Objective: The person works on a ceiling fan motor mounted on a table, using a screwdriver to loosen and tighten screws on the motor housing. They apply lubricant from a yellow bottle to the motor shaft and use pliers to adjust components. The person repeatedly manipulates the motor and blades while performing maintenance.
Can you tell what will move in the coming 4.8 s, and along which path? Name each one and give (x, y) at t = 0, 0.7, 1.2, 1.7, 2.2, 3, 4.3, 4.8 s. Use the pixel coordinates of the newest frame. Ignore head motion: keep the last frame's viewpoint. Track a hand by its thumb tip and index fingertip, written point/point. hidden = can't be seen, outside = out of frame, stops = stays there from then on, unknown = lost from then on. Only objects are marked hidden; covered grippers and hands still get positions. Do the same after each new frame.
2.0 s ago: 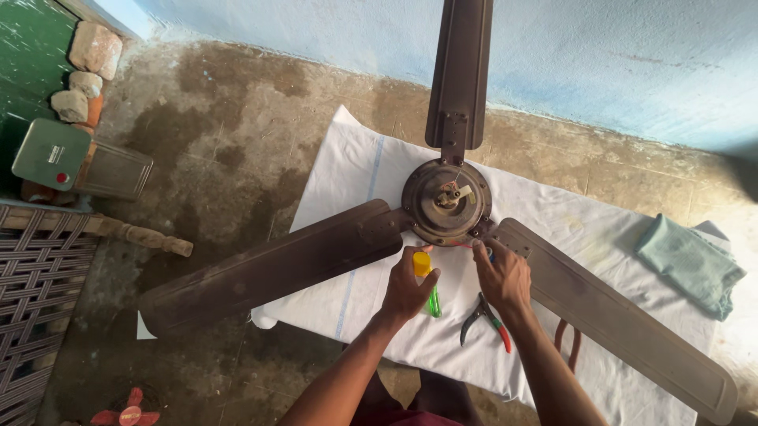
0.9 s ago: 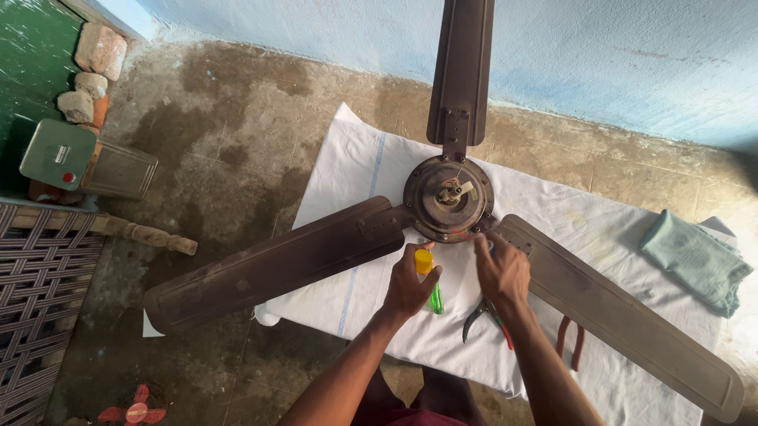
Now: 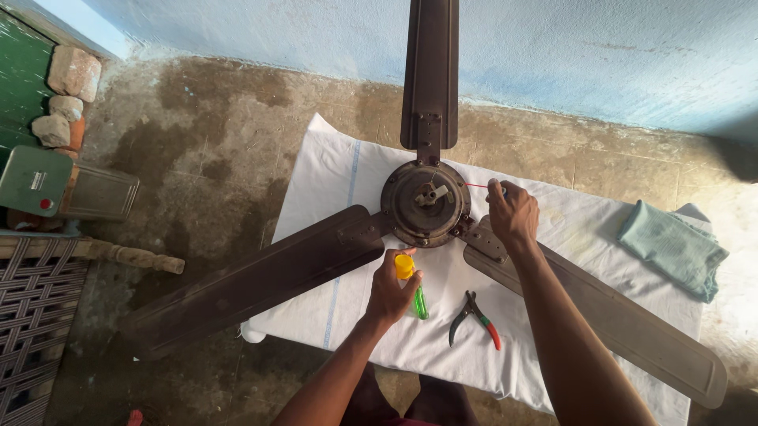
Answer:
small blue and yellow lubricant spray can: (505, 194) (509, 211) (502, 190) (465, 158) (493, 170) (510, 245) (429, 228) (434, 176)
thin red spray straw: (477, 186) (481, 200) (475, 179) (440, 160) (463, 155) (481, 231) (405, 224) (410, 178)
right hand: (494, 179)/(491, 199) (498, 195)/(495, 217) (491, 173)/(487, 197) (454, 151)/(457, 170) (486, 150)/(476, 171) (499, 231)/(496, 244) (415, 218)/(426, 232) (419, 169)/(430, 178)

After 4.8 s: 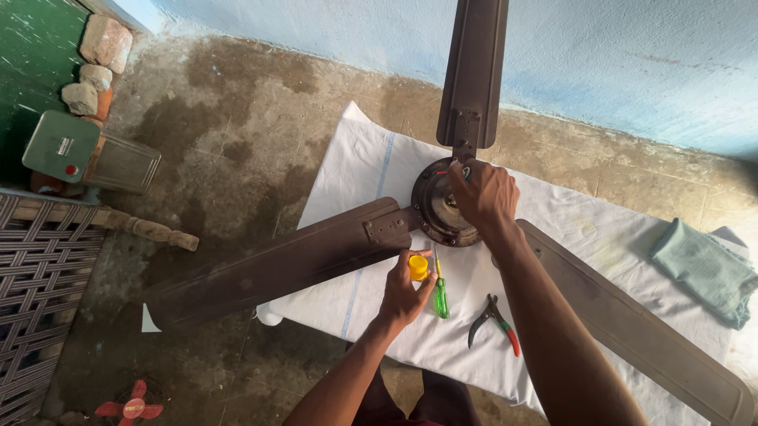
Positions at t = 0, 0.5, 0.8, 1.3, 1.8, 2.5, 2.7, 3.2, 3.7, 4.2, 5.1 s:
small blue and yellow lubricant spray can: (467, 173) (468, 168) (510, 159) (535, 171) (509, 251) (521, 251) (533, 256) (521, 276) (515, 260) (491, 254) (477, 251)
yellow plastic cap: (417, 266) (417, 264) (419, 266) (419, 265) (422, 263) (423, 264) (444, 253) (483, 245) (486, 244) (469, 241) (455, 242)
thin red spray straw: (442, 173) (441, 168) (480, 158) (502, 165) (480, 242) (499, 227) (520, 217) (511, 233) (518, 235) (524, 236) (517, 233)
left hand: (434, 274)/(426, 253) (434, 272)/(426, 251) (435, 273)/(428, 254) (437, 272)/(429, 254) (426, 268)/(431, 256) (430, 268)/(430, 255) (452, 262)/(444, 249) (502, 245)/(508, 242) (514, 247)/(518, 241) (497, 243)/(492, 232) (485, 244)/(481, 228)
right hand: (452, 165)/(462, 175) (457, 163)/(463, 180) (499, 150)/(502, 180) (524, 158)/(519, 183) (500, 238)/(494, 255) (524, 231)/(512, 238) (555, 237)/(524, 245) (547, 255)/(516, 255) (540, 242)/(514, 240) (507, 243)/(505, 236) (493, 229)/(492, 231)

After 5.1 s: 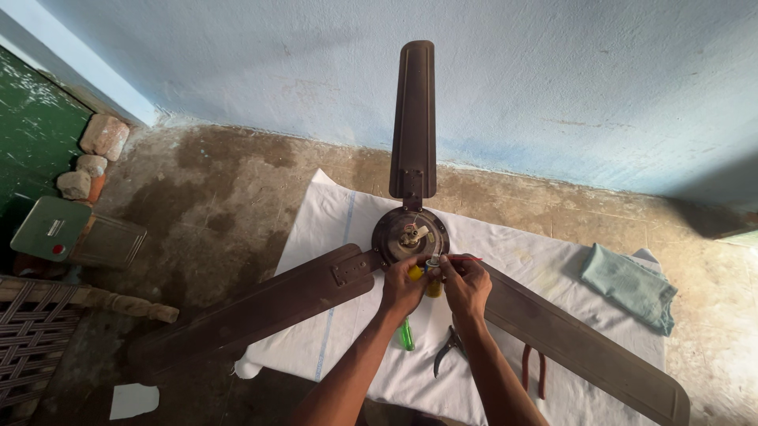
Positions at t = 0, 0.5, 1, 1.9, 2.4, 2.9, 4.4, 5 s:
small blue and yellow lubricant spray can: (434, 279) (421, 281) (422, 280) (426, 284) (424, 284) (420, 282) (416, 274) (414, 278)
yellow plastic cap: (415, 272) (396, 277) (396, 275) (406, 276) (403, 277) (398, 276) (400, 269) (396, 266)
thin red spray straw: (465, 259) (467, 242) (450, 245) (433, 252) (441, 259) (447, 265) (446, 259) (456, 258)
left hand: (439, 271)/(436, 259) (420, 269)/(417, 262) (420, 267)/(417, 258) (438, 280)/(431, 259) (433, 278)/(429, 264) (426, 271)/(426, 263) (427, 274)/(420, 244) (425, 263)/(408, 250)
right hand: (444, 258)/(445, 260) (445, 248)/(442, 252) (439, 261)/(438, 262) (441, 264)/(438, 255) (441, 265)/(437, 253) (440, 260)/(436, 249) (425, 257)/(427, 254) (433, 256)/(434, 259)

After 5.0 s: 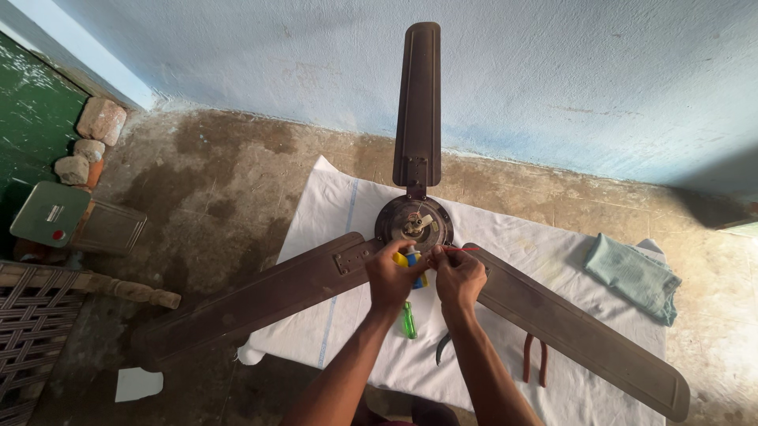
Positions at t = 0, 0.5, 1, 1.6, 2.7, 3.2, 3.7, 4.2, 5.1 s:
yellow plastic cap: (400, 258) (405, 259) (403, 259) hidden (411, 239) (412, 239) (413, 239) (411, 238) (426, 254)
thin red spray straw: (461, 250) (462, 251) (456, 251) (450, 251) (435, 240) (425, 263) (423, 261) (422, 259) (435, 238)
left hand: (430, 255)/(413, 242) (431, 253)/(414, 243) (386, 233)/(408, 251) (416, 241)/(419, 259) (399, 231)/(416, 233) (399, 229)/(418, 231) (398, 230)/(415, 232) (397, 231)/(413, 232) (415, 243)/(429, 248)
right hand: (438, 248)/(438, 251) (442, 250)/(442, 255) (439, 255)/(441, 260) (438, 258)/(446, 263) (433, 261)/(438, 256) (429, 285)/(432, 275) (425, 283)/(427, 273) (423, 283)/(425, 272) (437, 246)/(435, 246)

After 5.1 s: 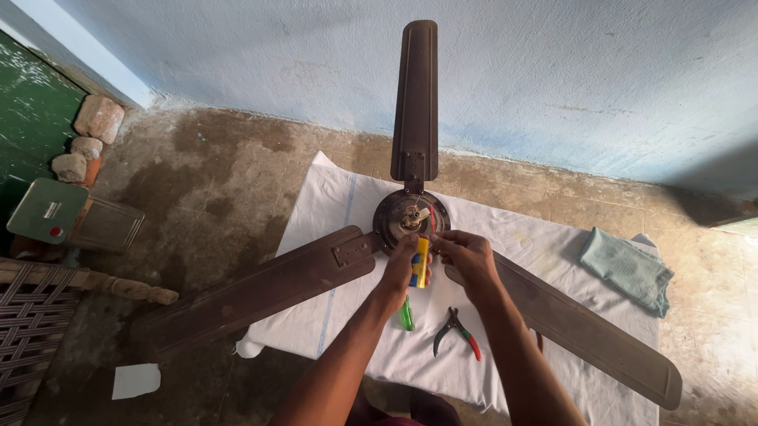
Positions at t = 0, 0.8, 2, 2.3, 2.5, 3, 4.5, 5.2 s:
small blue and yellow lubricant spray can: (419, 270) (420, 274) (420, 276) (420, 275) (421, 275) (424, 273) (542, 265) (557, 266)
yellow plastic cap: (423, 246) (426, 251) (425, 251) (425, 250) (424, 249) (429, 250) (560, 263) (574, 264)
thin red spray straw: (432, 230) (441, 238) (430, 268) (429, 269) (430, 269) (436, 258) hidden hidden
green-handled screwdriver: (406, 310) (406, 310) (406, 310) (406, 310) (406, 310) (406, 310) (406, 310) (444, 285)
left hand: (413, 235)/(426, 241) (420, 239)/(431, 246) (418, 241)/(430, 246) (417, 240)/(429, 245) (416, 239)/(429, 244) (407, 236)/(427, 240) (530, 274)/(527, 261) (441, 264)/(432, 267)
right hand: (434, 237)/(432, 238) (436, 244)/(435, 249) (427, 252)/(432, 220) (426, 252)/(428, 229) (421, 251)/(422, 232) (423, 263)/(439, 251) (548, 263)/(570, 263) (445, 291)/(450, 284)

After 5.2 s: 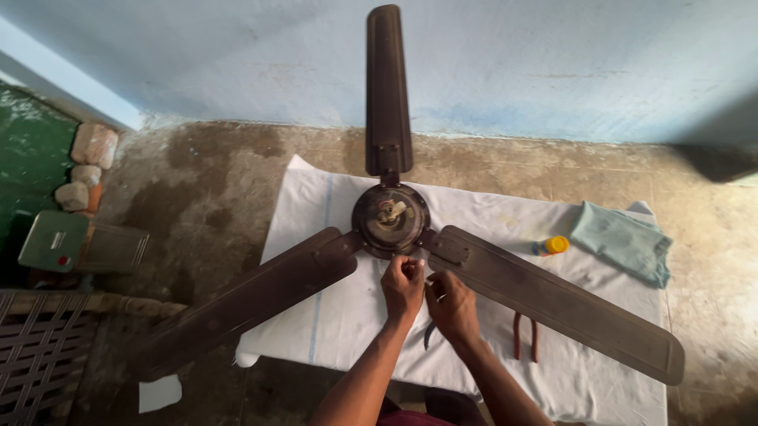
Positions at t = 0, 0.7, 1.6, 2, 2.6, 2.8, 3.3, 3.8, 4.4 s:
green-handled screwdriver: (426, 282) (399, 296) (445, 241) (435, 230) stops
left hand: (422, 261)/(414, 264) (396, 275)/(392, 274) (390, 253)/(389, 254) (393, 254)/(386, 253) (392, 253)/(386, 253) (392, 254)/(386, 253) (393, 253)/(395, 255) stops
right hand: (428, 288)/(433, 281) (400, 298)/(406, 289) (458, 245)/(453, 232) (443, 231)/(445, 223) (444, 228)/(447, 222) (444, 228)/(448, 222) (438, 231)/(445, 228) (438, 227)/(455, 227) (435, 231)/(449, 232)

